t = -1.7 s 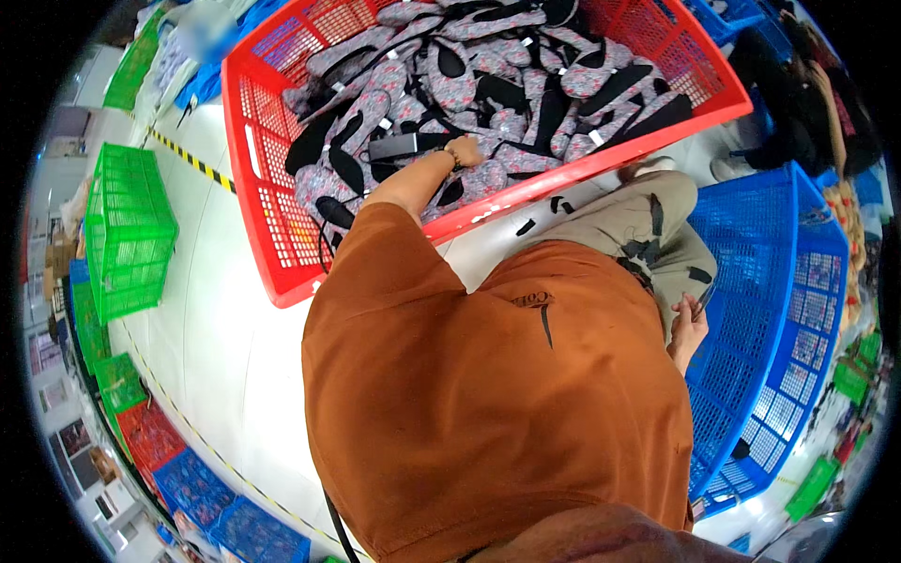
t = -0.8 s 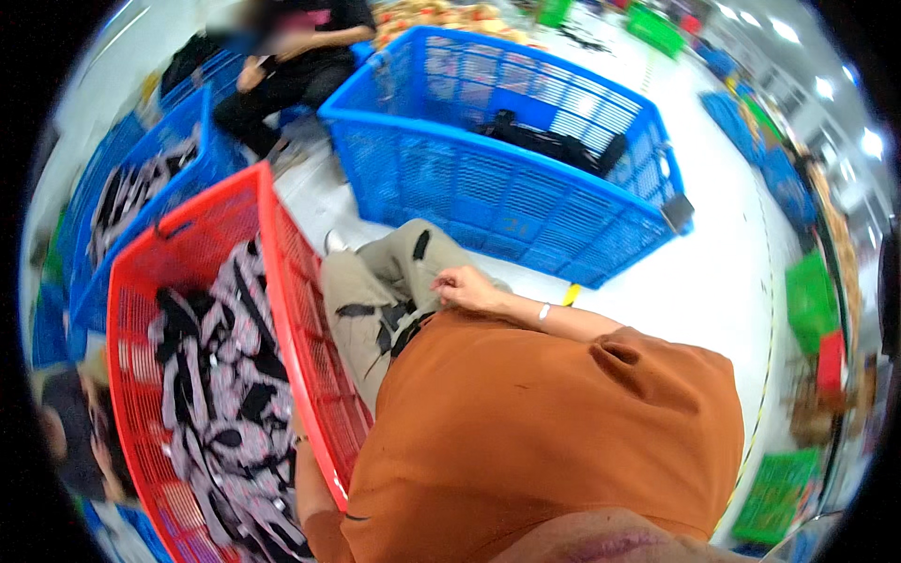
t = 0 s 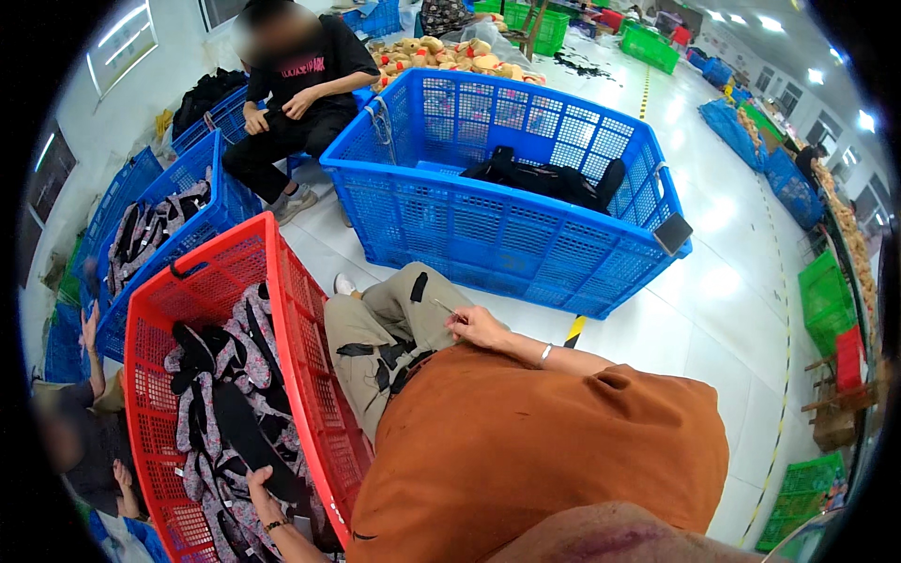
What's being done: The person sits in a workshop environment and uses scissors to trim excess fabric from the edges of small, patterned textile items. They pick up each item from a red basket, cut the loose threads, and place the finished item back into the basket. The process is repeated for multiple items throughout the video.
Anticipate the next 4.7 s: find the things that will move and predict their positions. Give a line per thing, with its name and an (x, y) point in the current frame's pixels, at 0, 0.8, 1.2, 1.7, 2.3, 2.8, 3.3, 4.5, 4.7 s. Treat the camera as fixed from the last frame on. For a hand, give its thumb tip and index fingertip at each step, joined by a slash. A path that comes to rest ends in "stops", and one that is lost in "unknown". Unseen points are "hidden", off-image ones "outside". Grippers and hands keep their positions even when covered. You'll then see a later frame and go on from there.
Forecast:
small thread scissors: (453, 321) (420, 231) (399, 264) (396, 278) (383, 292) (361, 318) (388, 279) (376, 346) (380, 309)
floral slipper with black sole: (256, 443) (379, 312) (369, 342) (337, 353) (338, 358) (345, 358) (349, 338) (332, 350) (349, 349)
left hand: (266, 469)/(258, 457) (385, 370)/(358, 343) (378, 367)/(369, 336) (329, 379)/(344, 338) (325, 378)/(340, 341) (328, 378)/(348, 341) (362, 361)/(345, 338) (310, 339)/(310, 331) (368, 357)/(373, 362)
right hand: (452, 326)/(449, 325) (404, 261)/(419, 261) (379, 294)/(389, 285) (378, 301)/(379, 297) (384, 300)/(387, 290) (369, 337)/(374, 309) (394, 288)/(396, 290) (374, 366)/(379, 352) (382, 340)/(387, 334)

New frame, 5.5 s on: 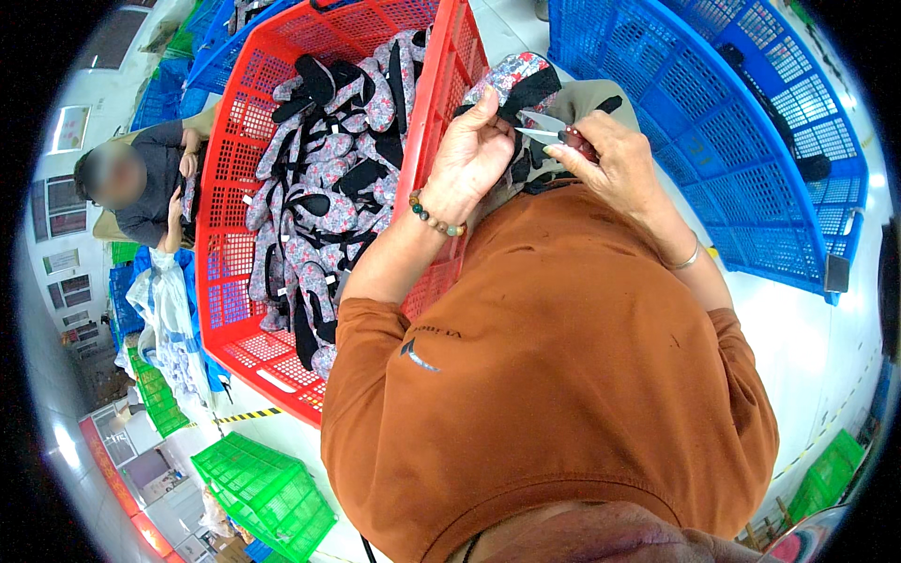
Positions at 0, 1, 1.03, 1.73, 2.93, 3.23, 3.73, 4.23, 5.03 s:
small thread scissors: (555, 132) (540, 124) (539, 124) (543, 126) (537, 125) (541, 113) (592, 83) (587, 101) (572, 92)
floral slipper with black sole: (512, 93) (509, 89) (508, 89) (508, 90) (517, 95) (519, 98) (522, 99) (536, 86) (505, 171)
left hand: (492, 88)/(506, 79) (475, 81)/(502, 77) (476, 82)/(503, 77) (482, 87)/(499, 76) (489, 94)/(509, 85) (489, 93)/(510, 86) (490, 91)/(517, 84) (531, 120)/(553, 112) (524, 106)/(535, 105)
right hand: (555, 152)/(583, 145) (535, 141)/(568, 136) (534, 141)/(567, 136) (537, 144)/(568, 137) (528, 139)/(558, 131) (533, 134)/(562, 137) (588, 102)/(604, 111) (569, 109)/(576, 82) (570, 111)/(571, 95)

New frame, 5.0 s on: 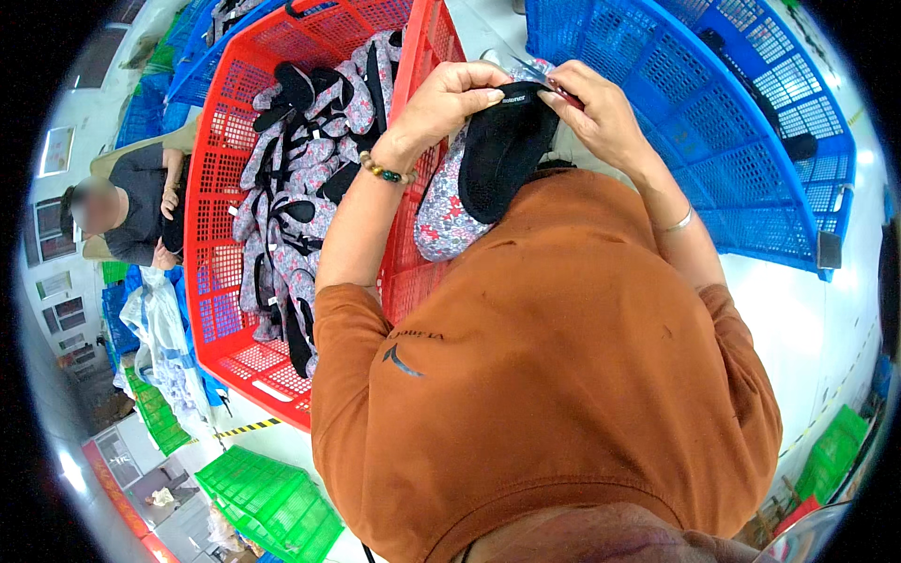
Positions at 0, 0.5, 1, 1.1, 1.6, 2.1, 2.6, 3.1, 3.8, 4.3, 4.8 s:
small thread scissors: (549, 82) (557, 109) (564, 124) (564, 122) (564, 120) (560, 121) (556, 96) (579, 71) (626, 88) (609, 92) (601, 105)
floral slipper with black sole: (486, 166) (486, 182) (497, 178) (499, 178) (504, 180) (506, 181) (509, 183) (528, 154) (521, 152) (520, 156) (524, 142)
left hand: (501, 99)/(512, 97) (502, 111)/(516, 114) (511, 114)/(521, 115) (514, 116)/(524, 117) (520, 121)/(529, 120) (524, 125)/(533, 123) (517, 142)/(534, 119) (514, 156)/(519, 127) (494, 170)/(505, 155) (496, 174)/(507, 163) (502, 161)/(508, 152)
right hand: (548, 101)/(548, 85) (535, 129)/(554, 119) (559, 136)/(590, 134) (559, 136)/(591, 136) (565, 135)/(596, 130) (565, 132)/(598, 128) (549, 129)/(552, 114) (571, 104)/(566, 93) (604, 98)/(611, 90) (590, 92)/(599, 83) (588, 112)/(610, 118)

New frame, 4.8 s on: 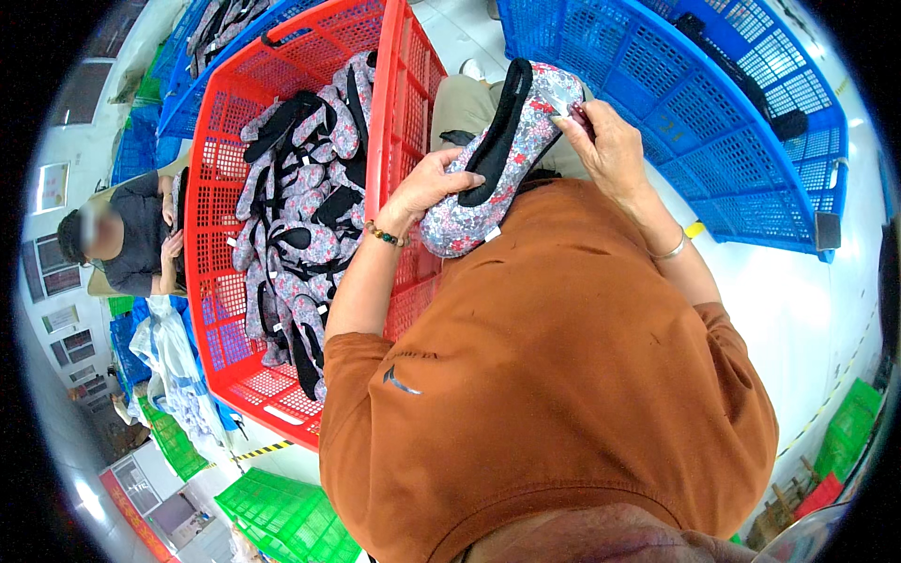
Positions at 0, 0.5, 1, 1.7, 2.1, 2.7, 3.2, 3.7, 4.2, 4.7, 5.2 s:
small thread scissors: (573, 113) (557, 102) (574, 89) (585, 92) (561, 111) (544, 117) (536, 126) (524, 109) (522, 108) (543, 130) (536, 133)
floral slipper with black sole: (501, 158) (502, 162) (496, 144) (494, 183) hidden hidden hidden hidden hidden hidden hidden
floral slipper with black sole: hidden hidden hidden hidden hidden hidden (328, 247) (345, 132) (488, 133) (481, 142) (496, 179)
left hand: (480, 179)/(487, 168) (485, 181)/(489, 171) (482, 154)/(486, 153) (468, 157)/(479, 163) (212, 91)/(221, 81) (385, 267)/(368, 258) (344, 246)/(324, 247) (305, 174)/(315, 121) (490, 151)/(496, 135) (468, 138)/(479, 119) (485, 207)/(507, 166)
right hand: (560, 122)/(584, 124) (553, 117)/(577, 125) (569, 106)/(580, 117) (584, 113)/(582, 123) (563, 122)/(568, 127) (545, 132)/(547, 142) (537, 139)/(540, 142) (508, 146)/(517, 131) (507, 132)/(520, 141) (523, 160)/(532, 133) (518, 161)/(525, 154)

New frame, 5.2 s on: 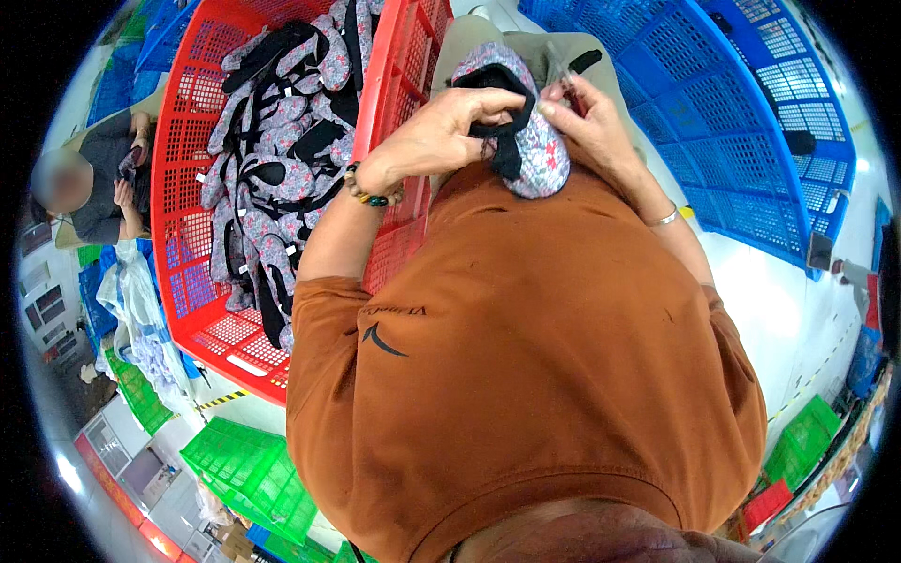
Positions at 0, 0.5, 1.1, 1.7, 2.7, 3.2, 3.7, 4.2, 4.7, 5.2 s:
small thread scissors: (566, 84) (526, 112) (567, 121) (558, 130) (534, 121) (575, 67) (509, 120) (540, 121) (535, 122) (556, 108)
floral slipper with black sole: (515, 124) (503, 160) (499, 152) (499, 149) (493, 155) (495, 154) (496, 157) (494, 157) (495, 157) (502, 148)
left hand: (499, 152)/(533, 112) (511, 167)/(523, 145) (507, 130)/(513, 135) (511, 98)/(511, 127) (499, 78)/(528, 131) (493, 76)/(527, 131) (486, 70)/(525, 126) (490, 70)/(534, 125) (488, 70)/(529, 125) (517, 64)/(547, 124)
right hand: (542, 110)/(549, 104) (527, 132)/(532, 131) (573, 145)/(587, 131) (563, 152)/(574, 133) (550, 141)/(576, 119) (569, 98)/(593, 90) (535, 125)/(530, 100) (553, 142)/(576, 120) (544, 138)/(559, 110) (568, 116)/(584, 107)

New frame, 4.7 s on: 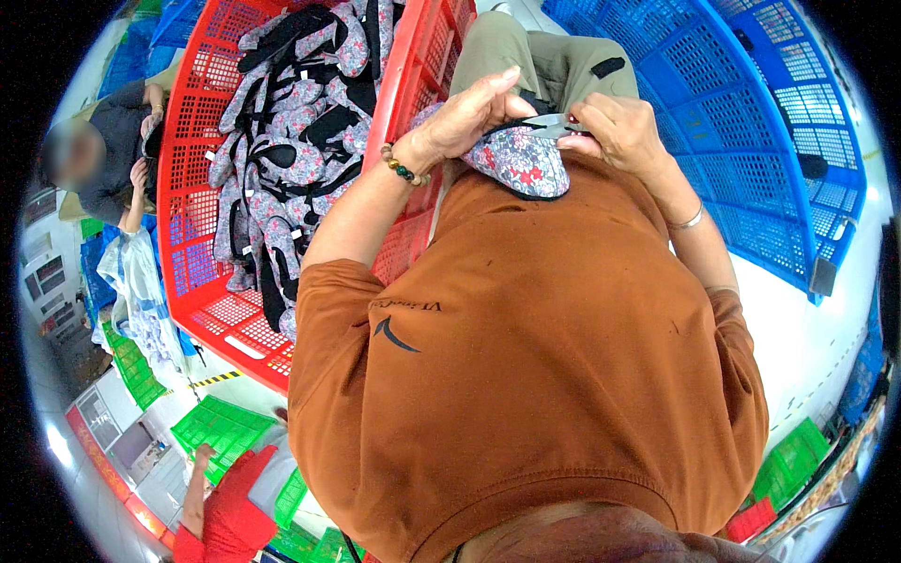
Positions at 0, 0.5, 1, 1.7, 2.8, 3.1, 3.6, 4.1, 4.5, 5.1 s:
small thread scissors: (555, 125) (576, 113) (574, 122) (571, 135) (598, 90) (606, 77) (544, 81) (586, 28) (650, 9) (641, 27)
floral slipper with black sole: (512, 158) (520, 149) (548, 154) (534, 162) (565, 109) (559, 80) (484, 61) (495, 68) (502, 73) (477, 70)
left hand: (512, 70)/(549, 127) (542, 66)/(566, 128) (568, 128)/(563, 125) (503, 140)/(540, 130) (515, 165)/(539, 166) (517, 164)/(549, 138) (490, 82)/(487, 56) (482, 106)/(486, 69) (458, 123)/(479, 74) (431, 129)/(481, 66)
right hand: (563, 142)/(580, 116) (588, 122)/(604, 114) (587, 117)/(580, 111) (578, 154)/(603, 135) (600, 89)/(583, 107) (586, 98)/(577, 95) (524, 111)/(539, 111) (545, 50)/(564, 23) (620, 30)/(611, 38) (628, 52)/(613, 35)

